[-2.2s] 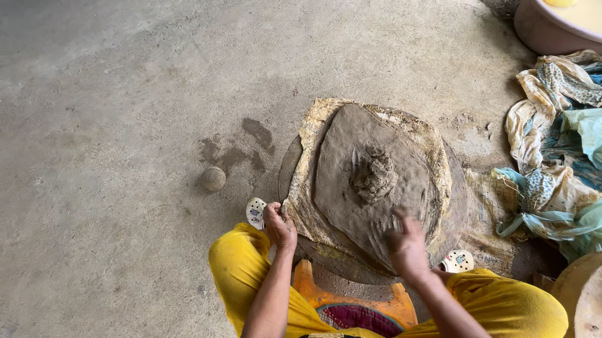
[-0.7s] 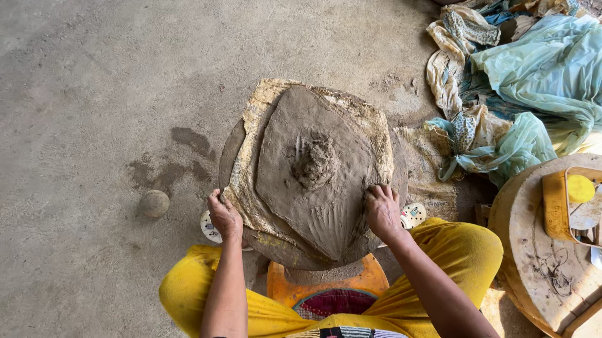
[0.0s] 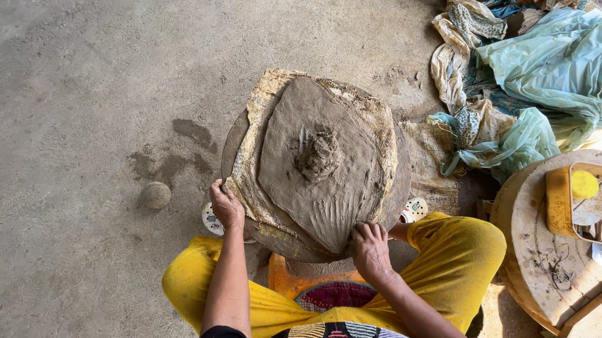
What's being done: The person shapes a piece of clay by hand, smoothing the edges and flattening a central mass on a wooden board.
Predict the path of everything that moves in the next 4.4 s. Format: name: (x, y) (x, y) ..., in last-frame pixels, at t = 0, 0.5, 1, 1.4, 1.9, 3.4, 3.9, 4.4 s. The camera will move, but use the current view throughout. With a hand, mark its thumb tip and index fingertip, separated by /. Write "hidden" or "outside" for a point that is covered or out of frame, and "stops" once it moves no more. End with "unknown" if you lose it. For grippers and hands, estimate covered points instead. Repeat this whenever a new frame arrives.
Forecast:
right hand: (355, 243)/(355, 229) (385, 192)/(382, 185) (386, 165)/(379, 156) (381, 177)/(373, 170) (371, 203)/(369, 192) (390, 177)/(386, 174) (381, 170)/(374, 165) (375, 212)/(366, 204)

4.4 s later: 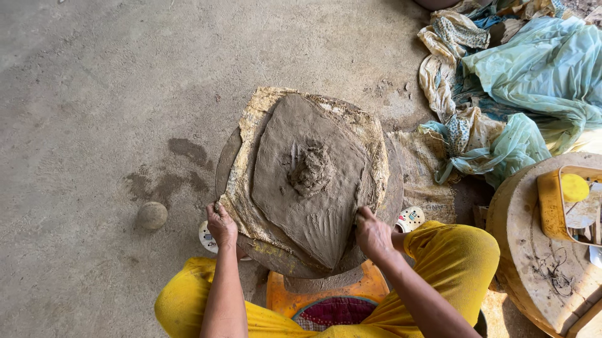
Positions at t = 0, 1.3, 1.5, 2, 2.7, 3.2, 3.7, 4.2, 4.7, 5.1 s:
clay-stained woven sack sheet: (307, 175) (299, 185) (308, 184) (305, 192) stops
left hand: (219, 205)/(212, 203) (217, 178)/(202, 175) (219, 160)/(207, 156) (219, 174)/(211, 167) (218, 190)/(208, 186) (216, 189)/(209, 184) (217, 189)/(210, 185) (216, 190)/(209, 186) (217, 195)/(204, 193) (217, 195)/(204, 193)
right hand: (368, 223)/(359, 215) (399, 199)/(401, 194) (397, 183)/(400, 181) (379, 145)/(377, 135) (361, 119)/(352, 110) (361, 118)/(351, 115) (361, 130)/(353, 125) (364, 142)/(352, 138) (370, 161)/(357, 159) (371, 176)/(358, 170)

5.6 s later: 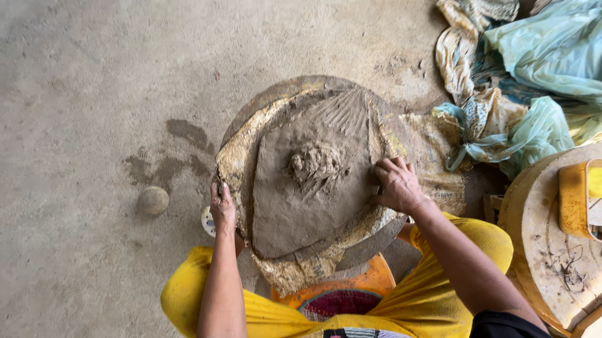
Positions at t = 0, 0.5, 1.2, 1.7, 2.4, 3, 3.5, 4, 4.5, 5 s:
left hand: (224, 185)/(211, 182) (224, 184)/(210, 181) (226, 196)/(212, 194) (215, 196)/(205, 195) (226, 198)/(207, 202) (235, 206)/(217, 215) (235, 207)/(217, 217) (235, 211)/(217, 222) stops
right hand: (374, 199)/(374, 169) (373, 201)/(376, 192) (341, 177)/(360, 149) (382, 165)/(389, 155) (383, 180)/(379, 172) (379, 205)/(371, 195) (368, 236)/(365, 218) (362, 255)/(358, 240) (356, 269)/(356, 251) (349, 282)/(348, 264)

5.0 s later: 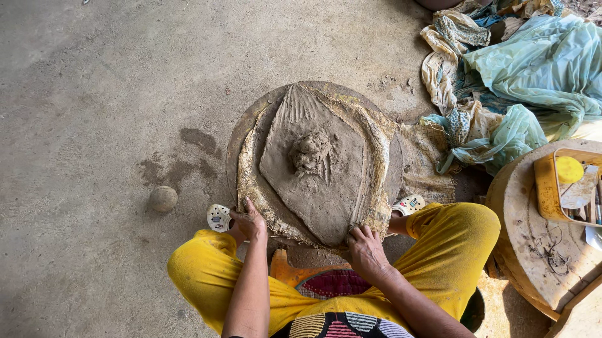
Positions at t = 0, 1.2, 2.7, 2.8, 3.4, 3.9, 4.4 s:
left hand: (248, 198)/(228, 212) (237, 178)/(218, 181) (249, 213)/(238, 218) (250, 213)/(243, 218) (249, 213)/(242, 217) (250, 213)/(241, 218) (252, 217)/(243, 223)
right hand: (347, 254)/(346, 240) (394, 206)/(402, 197) (396, 171)/(392, 167) (394, 176)/(391, 170) (371, 195)/(370, 191) (334, 224)/(333, 217) (387, 160)/(389, 155)

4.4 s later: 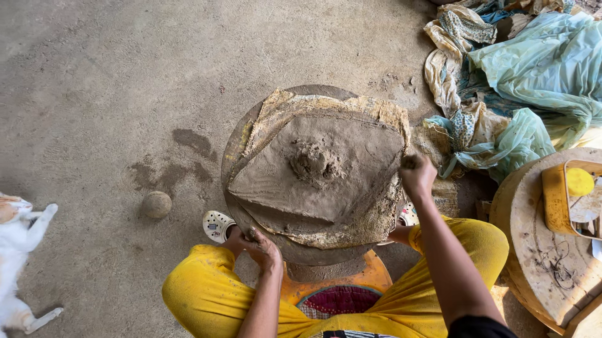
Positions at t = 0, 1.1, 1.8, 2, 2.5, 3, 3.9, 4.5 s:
round wooden turntable board: (313, 175) (315, 173) (322, 180) (320, 179) (321, 179) (317, 181) (319, 178) (323, 183)
diamond-shaped clay slab: (316, 166) (316, 166) (320, 173) (322, 177) (319, 175) stops
clay-stained woven sack sheet: (322, 170) (322, 170) (329, 181) (325, 183) (321, 184) stops
left hand: (254, 227)/(244, 232) (252, 225)/(240, 230) (234, 212)/(229, 215) (233, 217)/(233, 220) (242, 212)/(229, 217) (236, 209)/(223, 214) (243, 213)/(226, 218) (247, 215)/(229, 220)
right hand: (399, 167)/(401, 162) (325, 238)/(323, 238) (320, 164)/(314, 141) (356, 152)/(355, 141) (384, 192)/(385, 188) (380, 189)/(374, 181) (324, 269)/(309, 267) (304, 186)/(311, 132)

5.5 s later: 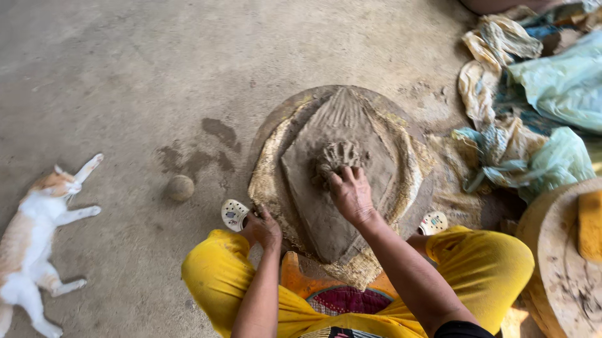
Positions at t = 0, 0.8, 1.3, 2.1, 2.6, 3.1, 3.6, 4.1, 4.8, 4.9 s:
handful of clay: (339, 157) (498, 154) hidden hidden hidden hidden hidden hidden hidden hidden
handful of clay: hidden hidden hidden (335, 151) (368, 179) (525, 145) (485, 148) hidden hidden hidden
left hand: (263, 204)/(247, 210) (257, 192)/(246, 193) (255, 197)/(245, 202) (262, 200)/(251, 206) (260, 198)/(249, 202) (258, 197)/(247, 200) (257, 200)/(247, 204) (260, 203)/(251, 207) (263, 211)/(242, 216) (269, 209)/(247, 204)
right hand: (336, 188)/(331, 176) (484, 150)/(492, 148) (418, 150)/(431, 132) (329, 172)/(327, 161) (366, 186)/(375, 171) (521, 147)/(541, 143) (467, 148)/(474, 140) (348, 175)/(350, 155) (328, 166)/(329, 142) (332, 147)/(333, 137)

